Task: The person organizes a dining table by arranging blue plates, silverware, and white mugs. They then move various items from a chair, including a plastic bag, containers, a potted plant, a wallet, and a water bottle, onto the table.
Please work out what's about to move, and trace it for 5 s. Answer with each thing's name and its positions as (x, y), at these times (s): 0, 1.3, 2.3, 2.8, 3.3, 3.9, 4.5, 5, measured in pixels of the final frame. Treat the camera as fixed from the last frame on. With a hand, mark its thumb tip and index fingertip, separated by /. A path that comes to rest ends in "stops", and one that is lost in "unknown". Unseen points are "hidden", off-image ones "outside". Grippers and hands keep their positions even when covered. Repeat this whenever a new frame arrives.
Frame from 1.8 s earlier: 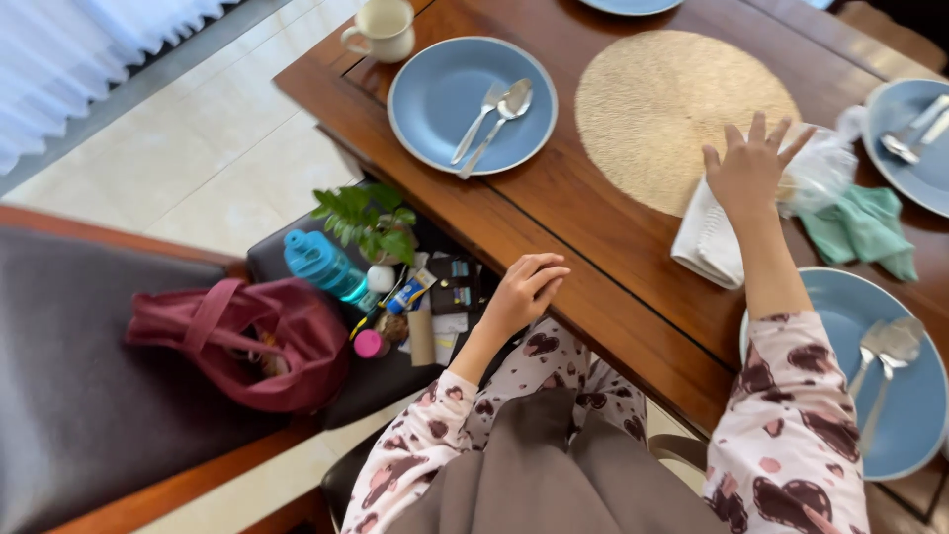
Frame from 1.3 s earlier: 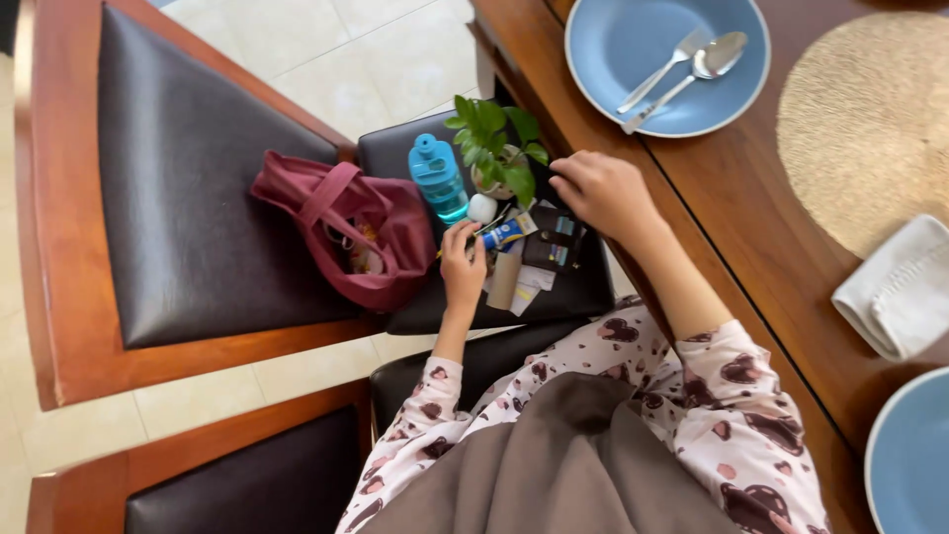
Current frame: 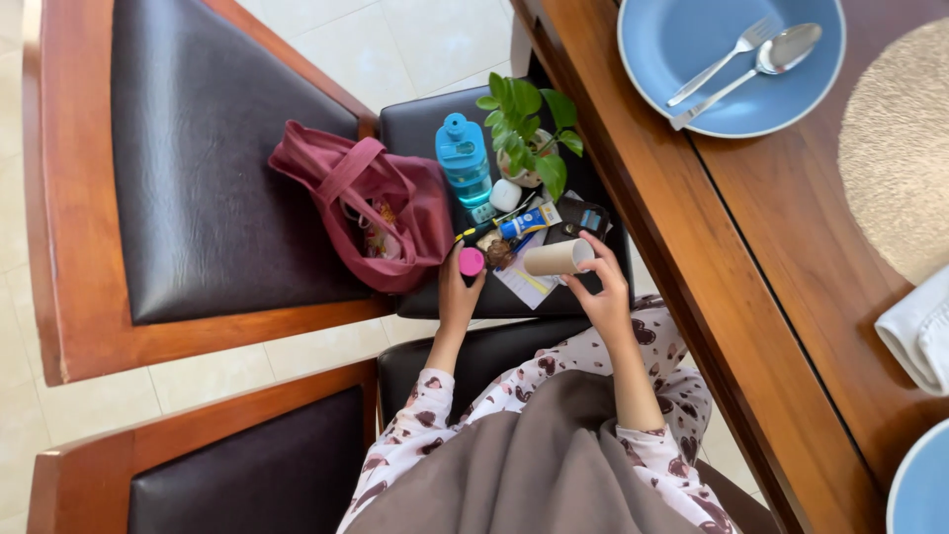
cardboard tube: (558, 258) outside outside outside outside outside outside outside
small container with pink lid: (472, 263) (602, 273) outside outside outside outside outside outside
left hand: (483, 269)/(460, 240) (617, 277)/(591, 247) (925, 239)/(948, 183) (939, 240)/outside (944, 248)/outside (947, 251)/outside (940, 257)/outside (940, 266)/outside
right hand: (564, 275)/(581, 270) outside outside outside outside outside (948, 261)/outside outside

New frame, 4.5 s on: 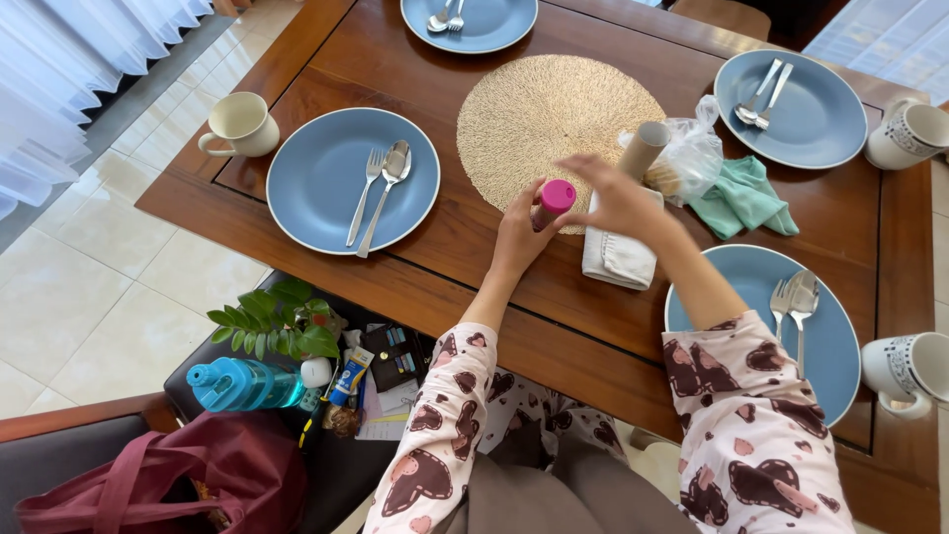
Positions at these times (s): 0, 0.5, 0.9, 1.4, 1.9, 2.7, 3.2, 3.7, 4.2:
small container with pink lid: (553, 202) (602, 149) (605, 158) stops
round cream coaster: hidden hidden hidden hidden hidden (339, 412) (313, 423) hidden hidden
left hand: (566, 220)/(542, 177) (570, 225)/(532, 171) (570, 221)/(535, 175) (490, 226)/(489, 211) (320, 447)/(313, 439) (335, 427)/(332, 419) (326, 437)/(305, 420) (319, 421)/(314, 411) (332, 427)/(330, 420)
right hand: (557, 228)/(554, 163) (593, 162)/(594, 130) (592, 174)/(596, 132) (486, 263)/(490, 230) (373, 402)/(362, 384) (339, 447)/(315, 422) (341, 443)/(319, 419) (345, 439)/(325, 416) (347, 438)/(327, 413)

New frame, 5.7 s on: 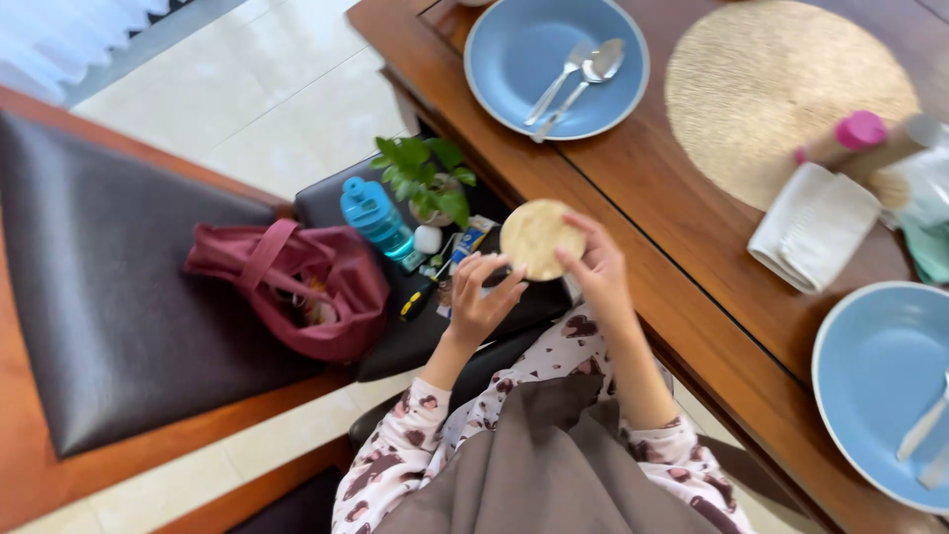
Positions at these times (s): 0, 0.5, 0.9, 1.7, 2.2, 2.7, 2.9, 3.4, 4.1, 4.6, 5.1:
round cream coaster: (543, 239) (768, 131) (757, 99) (786, 87) (780, 85) (787, 98) stops
small potted green plant: (430, 188) (430, 188) (430, 188) (430, 188) (430, 188) (430, 188) (430, 188) (425, 196) (435, 181) (430, 162) (447, 219)
left hand: (522, 284)/(522, 268) (670, 230)/(674, 198) (664, 226)/(663, 203) (654, 219)/(652, 203) (649, 220)/(647, 202) (597, 237)/(598, 233) (473, 240)/(473, 234) (456, 221)/(399, 197) (453, 202)/(409, 185) (453, 180)/(422, 168) (473, 239)/(442, 223)
right hand: (559, 251)/(566, 215) (746, 153)/(800, 118) (723, 124)/(767, 93) (723, 96)/(764, 80) (721, 92)/(760, 75) (577, 171)/(599, 131) (569, 191)/(576, 173) (519, 237)/(518, 225) (479, 231)/(477, 213) (493, 241)/(490, 224) (479, 261)/(498, 205)

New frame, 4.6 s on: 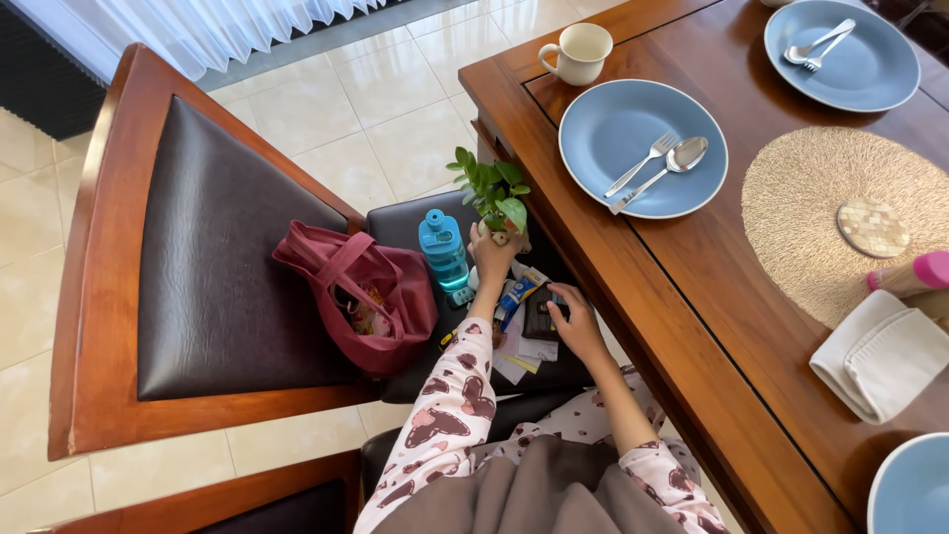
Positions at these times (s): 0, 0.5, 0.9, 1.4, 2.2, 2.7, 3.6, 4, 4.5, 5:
small potted green plant: (500, 212) (509, 272) (583, 312) (845, 272) (943, 172) outside outside stops
left hand: (519, 234)/(493, 217) (533, 296)/(506, 275) (599, 354)/(558, 294) (795, 328)/(805, 235) (903, 215)/(886, 153) (907, 227)/(922, 171) (908, 205)/(895, 168) (910, 199)/(894, 169) (914, 188)/(890, 166) (909, 189)/(894, 164)
right hand: (548, 302)/(549, 285) (530, 317)/(560, 268) (574, 352)/(616, 299) (812, 326)/(901, 275) (868, 228)/outside (861, 236)/outside (863, 239)/outside (865, 239)/outside (871, 237)/outside (864, 231)/(948, 229)

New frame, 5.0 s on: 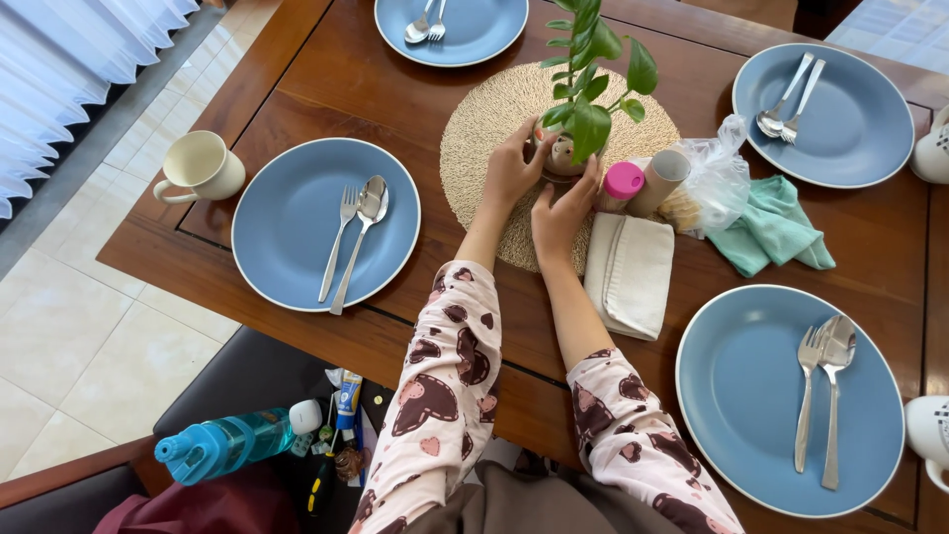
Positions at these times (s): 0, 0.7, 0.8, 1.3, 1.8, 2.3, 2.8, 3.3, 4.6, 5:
clear plastic bag of sticks: (710, 185) (710, 185) (710, 185) (710, 185) (710, 185) (710, 185) (704, 161) (673, 142) hidden hidden
cardboard tube: (660, 179) (660, 179) (660, 179) (660, 179) (667, 190) (636, 159) (639, 150) stops
small container with pink lid: (618, 185) (618, 185) (618, 185) (610, 185) (590, 192) (596, 177) (602, 183) (605, 183) (564, 304) (564, 304)
small potted green plant: (571, 141) (581, 123) (578, 115) stops
left hand: (549, 136)/(532, 116) (542, 176)/(531, 154) (544, 193)/(540, 173) (565, 215)/(567, 198) (572, 219)/(568, 182) (585, 217)/(575, 165) (580, 208)/(574, 171) (584, 209)/(582, 182) (345, 469)/(337, 463) (358, 433)/(336, 421)
right hand: (549, 184)/(594, 153) (564, 193)/(578, 166) (601, 175)/(615, 139) (601, 190)/(609, 164) (652, 172)/(690, 133) (626, 173)/(653, 137) (693, 178)/(738, 149) (678, 165)/(695, 140) (370, 442)/(346, 419) (371, 427)/(359, 409)

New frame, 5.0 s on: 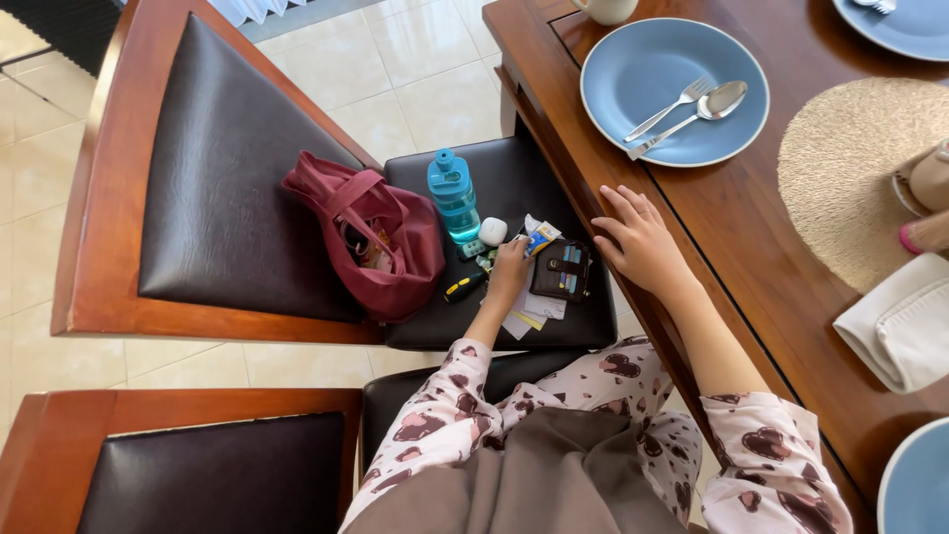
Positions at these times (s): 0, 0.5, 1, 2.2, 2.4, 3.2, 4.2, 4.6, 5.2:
small container with pink lid: (925, 234) (925, 234) (925, 234) outside outside outside outside outside outside
blue and cream squeeze tube: (538, 239) (641, 189) (942, 148) outside (944, 154) outside outside outside outside
left hand: (532, 258)/(526, 237) (637, 215)/(628, 190) (923, 178)/(938, 121) (938, 196)/(946, 156) (922, 176)/(932, 138) (930, 167)/(937, 130) (926, 173)/(923, 147) (929, 191)/(931, 163) (934, 198)/(933, 171)
right hand: (598, 239)/(598, 221) (631, 206)/(637, 193) (943, 166)/outside outside outside outside outside outside outside

